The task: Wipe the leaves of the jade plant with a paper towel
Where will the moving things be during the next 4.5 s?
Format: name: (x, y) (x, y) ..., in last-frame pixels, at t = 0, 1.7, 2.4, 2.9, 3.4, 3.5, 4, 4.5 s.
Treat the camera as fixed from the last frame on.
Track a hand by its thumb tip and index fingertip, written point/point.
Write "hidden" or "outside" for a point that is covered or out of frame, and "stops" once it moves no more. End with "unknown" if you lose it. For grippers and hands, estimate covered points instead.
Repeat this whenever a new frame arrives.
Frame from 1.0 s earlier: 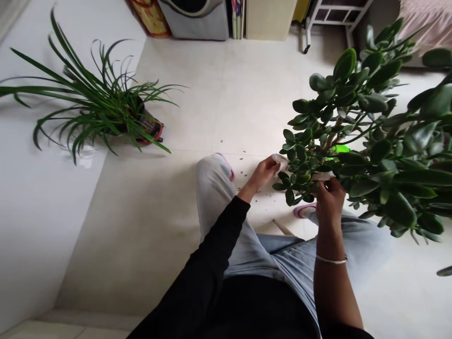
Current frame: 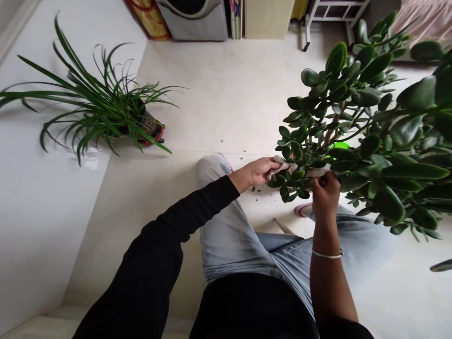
white paper towel: (311, 171) (322, 163) (322, 165) (321, 169) (322, 163) (325, 169) (330, 180) (301, 163)
left hand: (284, 167)/(280, 164) (292, 164)/(290, 160) (296, 159)/(293, 158) (299, 163)/(294, 161) (300, 158)/(294, 157) (301, 159)/(292, 161) (302, 162)/(292, 164) unknown
right hand: (309, 174)/(312, 173) (315, 162)/(316, 165) (311, 167)/(313, 168) (304, 169)/(310, 167) (309, 163)/(311, 160) (318, 169)/(314, 168) (328, 186)/(332, 177) (303, 169)/(296, 169)

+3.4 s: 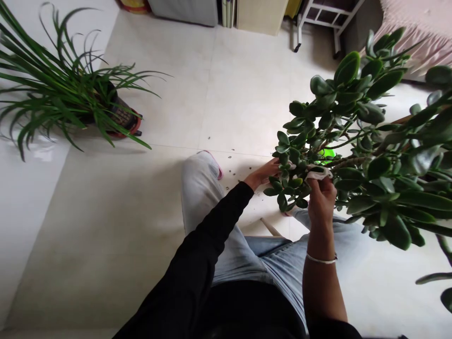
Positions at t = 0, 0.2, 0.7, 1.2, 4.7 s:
white paper towel: (318, 173) (321, 179) (329, 194) (299, 173) (280, 159)
right hand: (307, 174)/(307, 169) (315, 180)/(309, 177) (327, 201)/(330, 190) (302, 181)/(293, 179) (296, 199)/(300, 200)

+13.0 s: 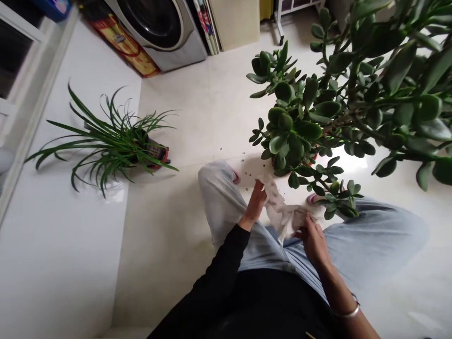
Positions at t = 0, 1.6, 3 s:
white paper towel: (284, 211) (300, 203) (290, 200)
left hand: (269, 190)/(267, 180) (303, 179)/(293, 182) (277, 175)/(273, 179)
right hand: (303, 215)/(297, 215) (298, 217)/(297, 205) (289, 217)/(287, 203)

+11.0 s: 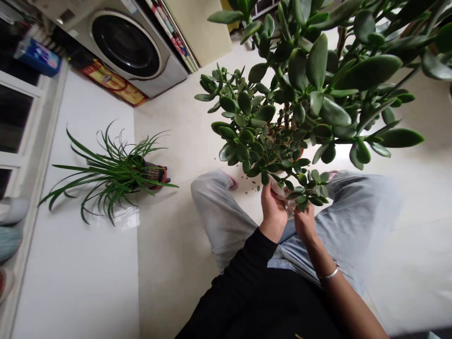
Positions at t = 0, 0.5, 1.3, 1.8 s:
white paper towel: (284, 196) (285, 196) (295, 205) (292, 207)
left hand: (269, 173)/(276, 176) (273, 174)/(276, 179) (281, 184)/(287, 190) (287, 185)/(286, 190)
right hand: (289, 204)/(292, 205) (288, 206)/(293, 209) (293, 212)/(297, 212) unknown

